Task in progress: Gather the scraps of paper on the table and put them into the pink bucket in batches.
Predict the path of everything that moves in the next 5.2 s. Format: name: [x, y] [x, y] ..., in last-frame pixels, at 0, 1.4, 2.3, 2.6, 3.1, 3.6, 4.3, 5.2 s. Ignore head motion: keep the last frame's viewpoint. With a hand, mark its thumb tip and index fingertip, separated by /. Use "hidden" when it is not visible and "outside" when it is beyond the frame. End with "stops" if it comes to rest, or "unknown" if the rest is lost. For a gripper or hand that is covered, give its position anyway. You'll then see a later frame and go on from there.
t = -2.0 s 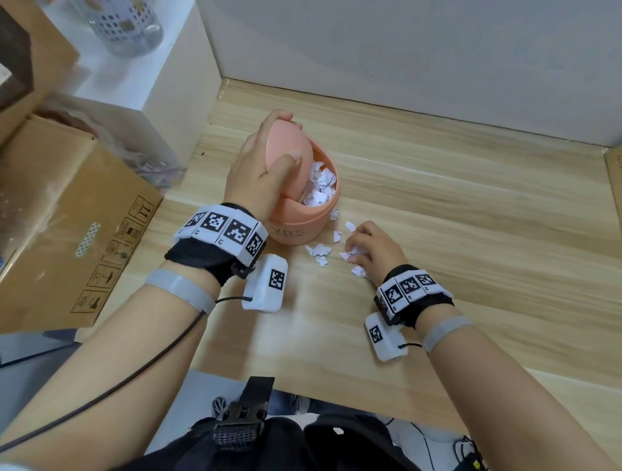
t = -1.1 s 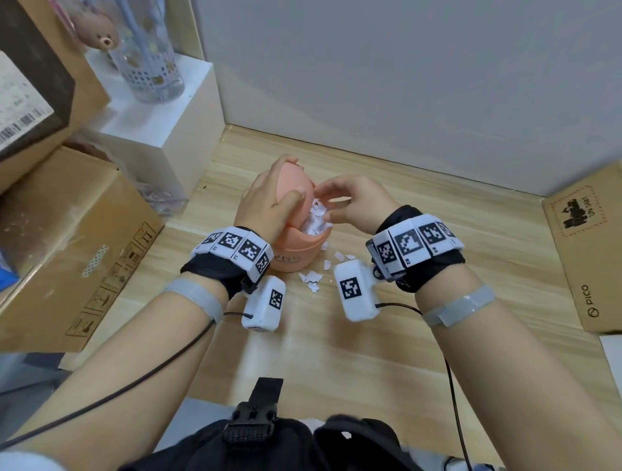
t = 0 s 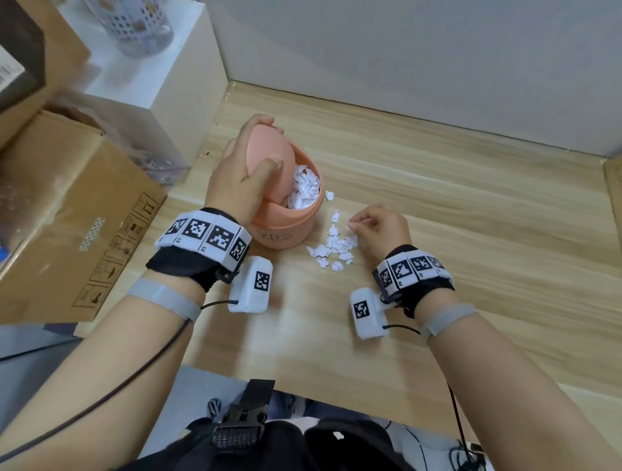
bunch of white paper scraps: [335, 247] [331, 262] [311, 159] [302, 187] hidden hidden hidden hidden
bunch of white paper scraps: hidden hidden hidden hidden [342, 267] [332, 260] [325, 255] [307, 168]
right hand: [351, 223]/[350, 221] [332, 274]/[328, 253] [300, 166]/[305, 162] [307, 168]/[294, 165] [362, 258]/[357, 240] [335, 262]/[334, 251] [329, 270]/[330, 265] [296, 169]/[296, 165]

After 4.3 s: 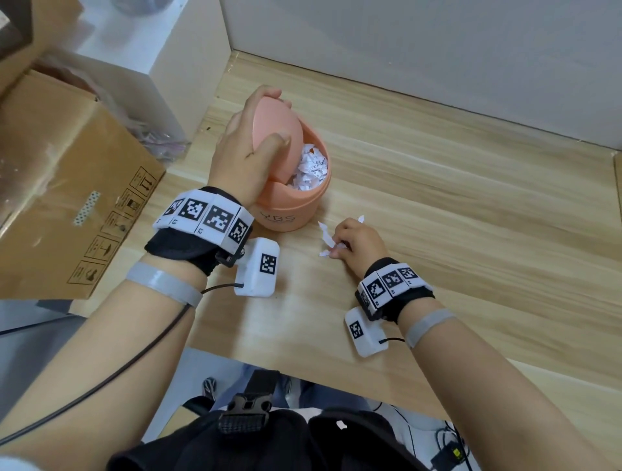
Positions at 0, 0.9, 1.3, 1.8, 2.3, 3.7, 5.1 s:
bunch of white paper scraps: [328, 239] [317, 146] [312, 165] hidden hidden hidden hidden
few small white paper scraps: hidden [312, 232] [312, 232] [312, 232] [309, 230] hidden [306, 157]
right hand: [332, 255]/[333, 249] [306, 147]/[305, 142] [330, 142]/[323, 136] [356, 222]/[360, 220] [304, 233]/[313, 233] [331, 249]/[329, 253] [288, 221]/[286, 182]

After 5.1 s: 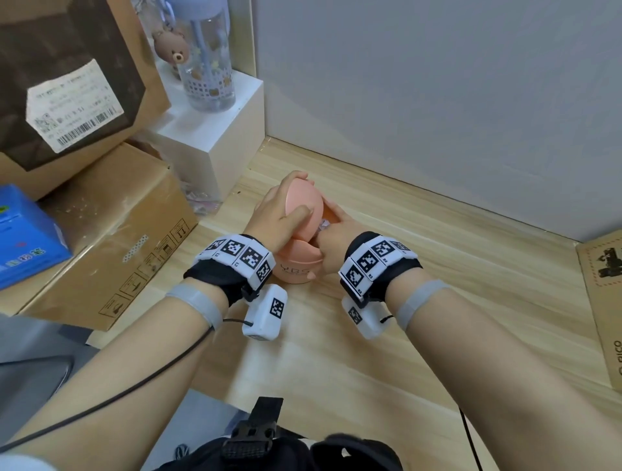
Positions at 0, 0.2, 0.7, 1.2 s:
pink bucket swing lid: [303, 207] [297, 208] [294, 209] [335, 223]
left hand: [313, 207]/[315, 175] [302, 208]/[302, 177] [303, 208]/[305, 172] [349, 224]/[347, 191]
right hand: [302, 275]/[303, 242] [324, 255]/[318, 238] [320, 262]/[316, 232] [347, 272]/[351, 261]

